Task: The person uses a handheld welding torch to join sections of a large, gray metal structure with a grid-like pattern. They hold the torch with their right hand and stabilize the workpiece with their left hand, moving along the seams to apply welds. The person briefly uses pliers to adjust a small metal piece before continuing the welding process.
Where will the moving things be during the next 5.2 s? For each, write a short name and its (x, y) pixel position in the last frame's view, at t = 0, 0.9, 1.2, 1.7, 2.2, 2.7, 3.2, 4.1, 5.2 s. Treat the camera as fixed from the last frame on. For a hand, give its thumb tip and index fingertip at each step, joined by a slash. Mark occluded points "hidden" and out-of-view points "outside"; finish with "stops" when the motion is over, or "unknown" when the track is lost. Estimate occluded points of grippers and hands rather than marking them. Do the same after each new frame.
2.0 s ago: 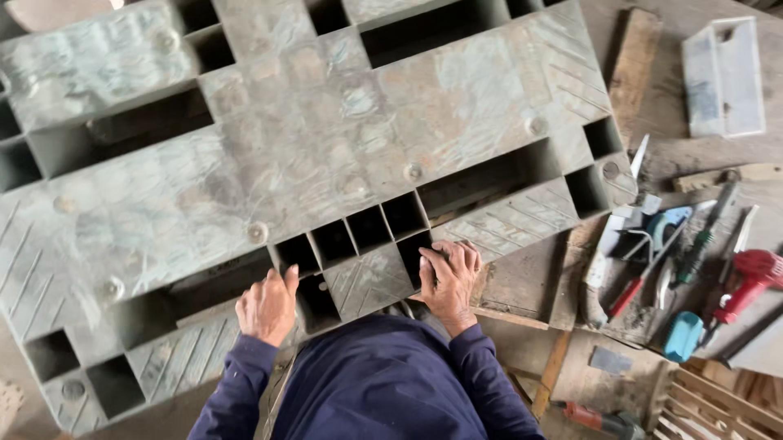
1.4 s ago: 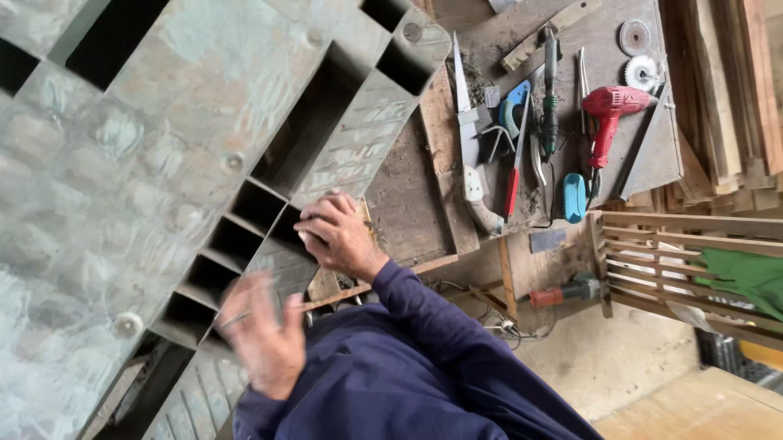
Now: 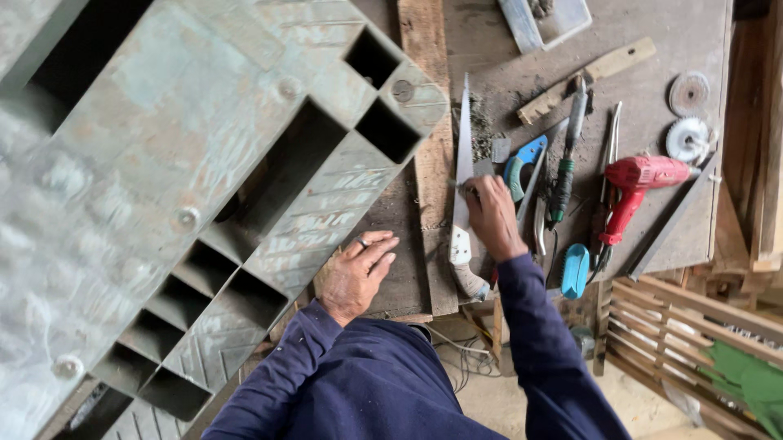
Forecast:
small gray repair strip: (465, 186) (140, 323) (149, 308) (155, 304) (164, 293) (155, 299) (154, 300) (160, 293) (153, 302)
left hand: (392, 262)/(394, 245) (140, 333)/(132, 327) (155, 316)/(146, 313) (166, 312)/(148, 301) (163, 311)/(153, 306) (163, 309)/(149, 308) (157, 311)/(128, 302) (164, 303)/(157, 294) (123, 345)/(104, 341)
right hand: (467, 193)/(469, 186) (160, 311)/(144, 313) (165, 303)/(147, 307) (163, 302)/(143, 303) (175, 298)/(145, 286) (167, 294)/(153, 292) (174, 291)/(158, 290) (171, 293)/(154, 293) (167, 297)/(163, 292)

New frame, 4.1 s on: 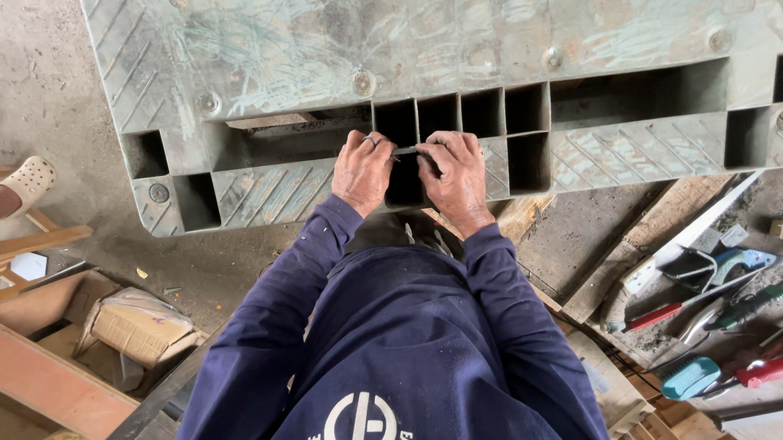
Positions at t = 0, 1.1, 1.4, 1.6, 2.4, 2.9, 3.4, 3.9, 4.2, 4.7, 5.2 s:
green-handled soldering iron: (759, 303) (759, 303) (759, 303) (759, 303) (759, 303) (759, 303) (759, 303) outside outside (535, 231) (487, 170)
small gray repair strip: (406, 152) (395, 154) (399, 156) (403, 154) (394, 153) (396, 152) (393, 175) (314, 208) (374, 173) (380, 145) (383, 142)
left hand: (387, 160)/(392, 149) (349, 166)/(346, 151) (390, 171)/(389, 149) (387, 165)/(386, 156) (380, 170)/(386, 147) (376, 170)/(384, 149) (376, 179)/(384, 171) (382, 189)/(381, 184) (379, 182)/(381, 175) (371, 153)/(370, 127) (375, 154)/(359, 123)
right hand: (423, 161)/(420, 150) (407, 160)/(413, 154) (407, 162)/(411, 153) (404, 162)/(409, 145) (405, 155)/(405, 151) (409, 156)/(408, 147) (426, 187)/(433, 178) (747, 277)/outside (722, 301)/(746, 308) (538, 281)/(543, 261) (530, 201)/(521, 167)

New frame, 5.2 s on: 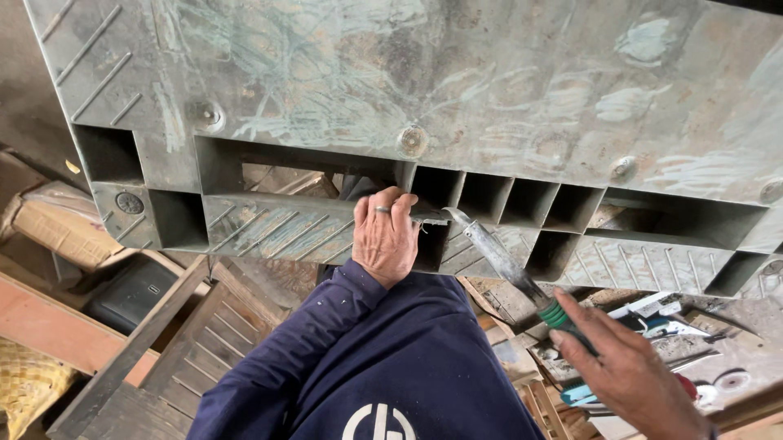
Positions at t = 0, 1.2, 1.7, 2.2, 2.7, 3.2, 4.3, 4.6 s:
green-handled soldering iron: (529, 288) (550, 254) (551, 252) (554, 252) (556, 250) (562, 248) stops
left hand: (414, 224)/(411, 194) (414, 219)/(417, 214) (414, 219)/(421, 208) (415, 221)/(420, 216) (416, 220)/(421, 215) (414, 219)/(421, 214) (423, 221)/(425, 208) (421, 222)/(425, 209)
right hand: (565, 347)/(562, 298) (590, 287)/(572, 246) (589, 285)/(571, 241) (594, 287)/(574, 243) (596, 284)/(578, 243) (598, 287)/(579, 244) stops

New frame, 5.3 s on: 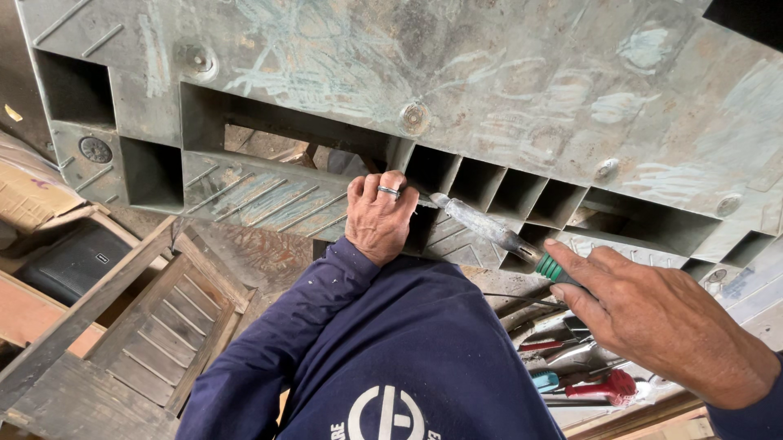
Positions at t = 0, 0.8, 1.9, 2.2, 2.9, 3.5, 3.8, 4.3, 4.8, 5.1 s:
green-handled soldering iron: (526, 252) (527, 251) (533, 255) (533, 255) (531, 259) (530, 262) (532, 266) (528, 266) (523, 268) (519, 269)
right hand: (567, 297)/(552, 252) (569, 299)/(554, 253) (573, 302)/(565, 264) (577, 304)/(569, 267) (567, 309)/(557, 265) (558, 306)/(551, 257) (563, 315)/(558, 273) (555, 316)/(550, 269) (549, 316)/(543, 274) (539, 313)/(537, 272)

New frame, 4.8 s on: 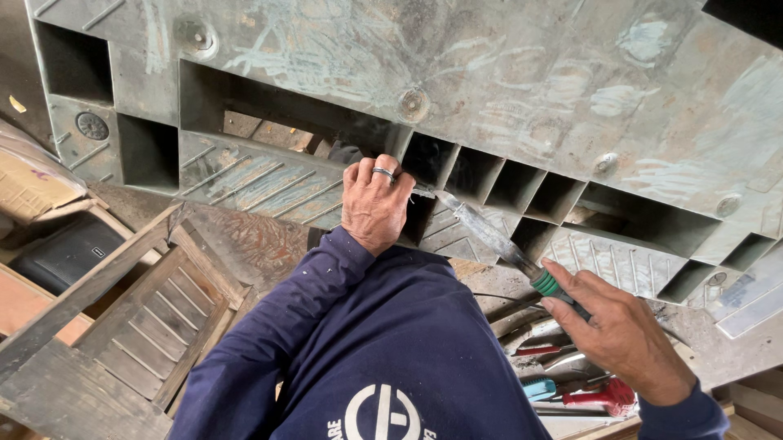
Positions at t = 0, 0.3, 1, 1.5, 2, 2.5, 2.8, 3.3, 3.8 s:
green-handled soldering iron: (521, 262) (517, 262) (513, 262) (514, 263) (513, 263) (500, 275) (498, 274) (508, 279) (487, 281)
right hand: (548, 309)/(541, 267) (537, 307)/(536, 265) (535, 306)/(531, 266) (536, 305)/(533, 270) (530, 304)/(529, 268) (514, 316)/(518, 281) (509, 316)/(515, 279) (524, 322)/(512, 294) (490, 335)/(502, 299)

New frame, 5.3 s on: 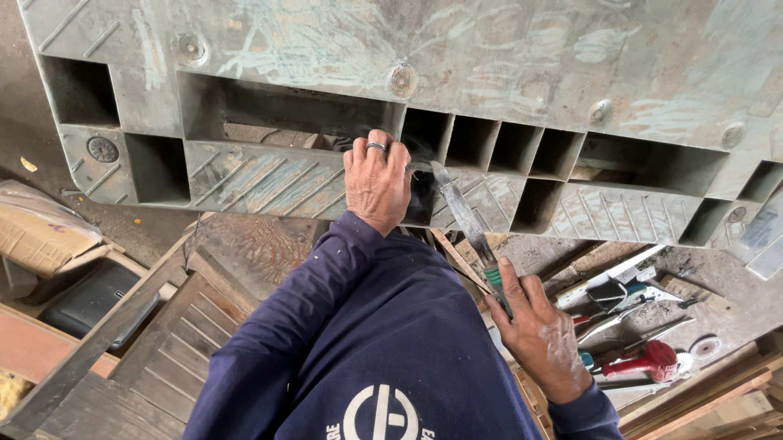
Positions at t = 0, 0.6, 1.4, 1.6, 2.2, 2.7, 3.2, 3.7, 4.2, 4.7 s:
green-handled soldering iron: (483, 252) (513, 245) (530, 194) (529, 202) (523, 206) (516, 181) (515, 175) (518, 154) (523, 146) (526, 144)
small gray repair strip: (420, 166) (422, 164) (427, 156) (425, 151) (415, 139) (412, 147) (412, 147) (415, 148) (421, 147) (427, 146)
left hand: (406, 168)/(402, 157) (408, 164)/(396, 139) (408, 166)/(405, 152) (403, 162)/(402, 148) (406, 149)/(390, 130) (409, 154)/(394, 133) (410, 154)/(395, 132) (413, 153)/(400, 133) (417, 153)/(403, 131) (418, 150)/(406, 129)
right hand: (488, 303)/(504, 255) (525, 303)/(535, 257) (548, 255)/(551, 204) (542, 259)/(546, 211) (558, 253)/(548, 210) (560, 209)/(542, 177) (563, 204)/(544, 171) (573, 182)/(544, 141) (573, 174)/(541, 134) (572, 170)/(542, 141)

